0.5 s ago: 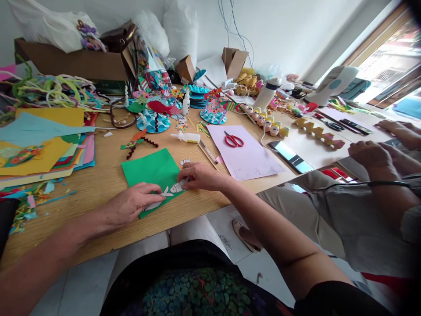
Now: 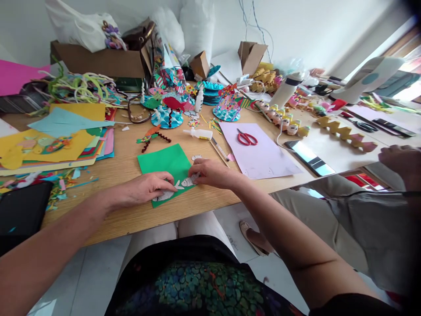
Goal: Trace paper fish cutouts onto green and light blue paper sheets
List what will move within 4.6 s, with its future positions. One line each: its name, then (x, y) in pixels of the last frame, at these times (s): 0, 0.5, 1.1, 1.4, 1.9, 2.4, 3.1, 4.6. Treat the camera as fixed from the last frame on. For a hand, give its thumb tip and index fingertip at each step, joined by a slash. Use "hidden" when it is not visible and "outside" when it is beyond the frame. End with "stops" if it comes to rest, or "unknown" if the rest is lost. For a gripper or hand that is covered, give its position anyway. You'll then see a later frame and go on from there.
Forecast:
right hand: (194, 182)/(188, 180) (209, 158)/(205, 161) (196, 181)/(190, 181) (195, 182)/(188, 181) (199, 174)/(193, 175) (198, 185)/(192, 187) (195, 186)/(190, 187) (177, 126)/(174, 128)

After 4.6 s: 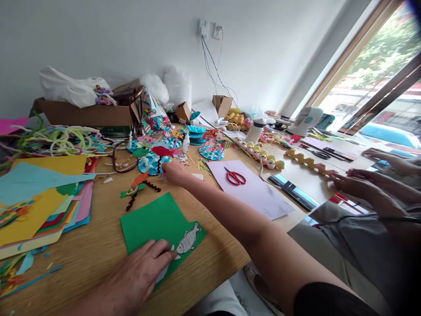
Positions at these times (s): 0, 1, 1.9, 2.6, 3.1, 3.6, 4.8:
pen with black ends: (214, 194) (214, 194) (222, 216) (203, 237) (204, 237) (234, 239) (238, 232)
left hand: (153, 269)/(179, 260) (148, 266)/(179, 259) (151, 263)/(176, 257) (155, 263)/(178, 253) (158, 258)/(173, 255) (160, 263)/(169, 264) (161, 260)/(177, 252)
right hand: (167, 172)/(163, 173) (223, 192)/(219, 193) (217, 218)/(211, 202) (198, 237)/(194, 234) (199, 235)/(194, 233) (212, 228)/(214, 231) (218, 229)/(213, 223)

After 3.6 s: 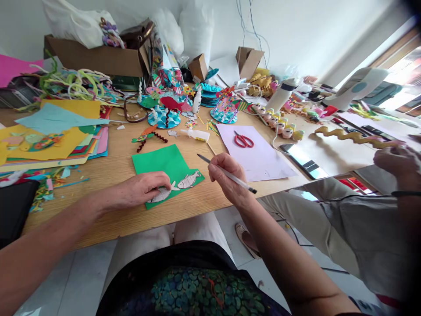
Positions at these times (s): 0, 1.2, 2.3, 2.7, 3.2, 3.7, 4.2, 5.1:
pen with black ends: (227, 174) (232, 174) (204, 180) (205, 179) (205, 178) (207, 176) (208, 176) (201, 182)
left hand: (163, 189)/(171, 192) (164, 188)/(178, 187) (165, 188)/(180, 190) stops
right hand: (209, 165)/(210, 169) (215, 171)/(211, 167) (192, 182)/(187, 177) (192, 181)/(187, 177) (193, 181)/(189, 176) (195, 177)/(191, 172) (196, 175)/(192, 172) (187, 181)/(185, 181)

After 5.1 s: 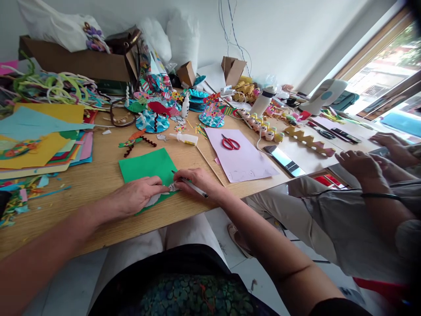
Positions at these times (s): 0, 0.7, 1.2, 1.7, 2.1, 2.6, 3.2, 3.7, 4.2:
larger plain white paper fish cutout: (153, 199) (157, 195) (159, 196) (117, 197) (100, 198) stops
pen with black ends: (190, 184) (201, 171) (198, 180) (198, 179) (199, 179) (214, 174) (205, 178) (207, 177) (199, 179)
left hand: (156, 191)/(172, 192) (161, 193)/(169, 192) (156, 195)/(166, 192) (113, 190)/(129, 191) (156, 191)/(175, 189) stops
right hand: (176, 184)/(174, 184) (184, 177)/(182, 177) (182, 182)/(178, 181) (183, 181)/(179, 182) (183, 181)/(180, 182) (199, 171)/(196, 169) (195, 179)/(189, 176) (193, 176)/(190, 172) (190, 177)/(184, 176)

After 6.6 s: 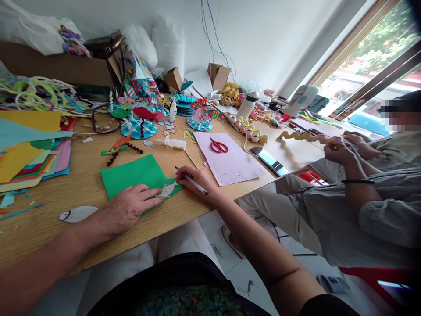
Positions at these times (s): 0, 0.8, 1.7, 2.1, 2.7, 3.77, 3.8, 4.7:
patterned white paper fish cutout: (168, 189) (168, 190) (167, 190) (165, 192) (159, 195) stops
pen with black ends: (192, 181) (190, 182) (190, 184) (197, 180) (181, 192) stops
left hand: (143, 201)/(165, 199) (143, 201)/(165, 199) (151, 194)/(162, 199) (158, 192)/(162, 201) stops
right hand: (181, 181)/(176, 178) (180, 184)/(174, 181) (179, 184)/(174, 182) (178, 188)/(175, 187) (163, 198)/(161, 197) stops

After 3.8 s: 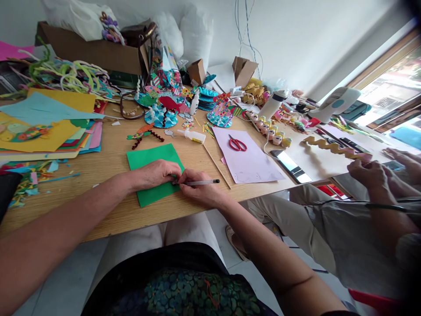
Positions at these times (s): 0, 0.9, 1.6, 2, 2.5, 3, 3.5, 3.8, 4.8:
patterned white paper fish cutout: (176, 182) (175, 181) (180, 181) (183, 180) (184, 180) (185, 179) (187, 179) stops
pen with black ends: (198, 183) (197, 183) (203, 182) (206, 181) (208, 180) (209, 181) (211, 180) stops
left hand: (178, 179)/(176, 185) (178, 179)/(175, 185) (180, 181)/(180, 185) (181, 183)/(180, 185) (181, 182)/(179, 185) (181, 183)/(184, 186) (182, 183)/(185, 186) (181, 184)/(185, 185) (184, 183)/(186, 189)
right hand: (183, 187)/(179, 187) (181, 186)/(179, 186) (187, 187)/(186, 188) (191, 186)/(188, 187) (194, 185)/(191, 185) (194, 186)/(192, 186) (196, 185)/(195, 186) stops

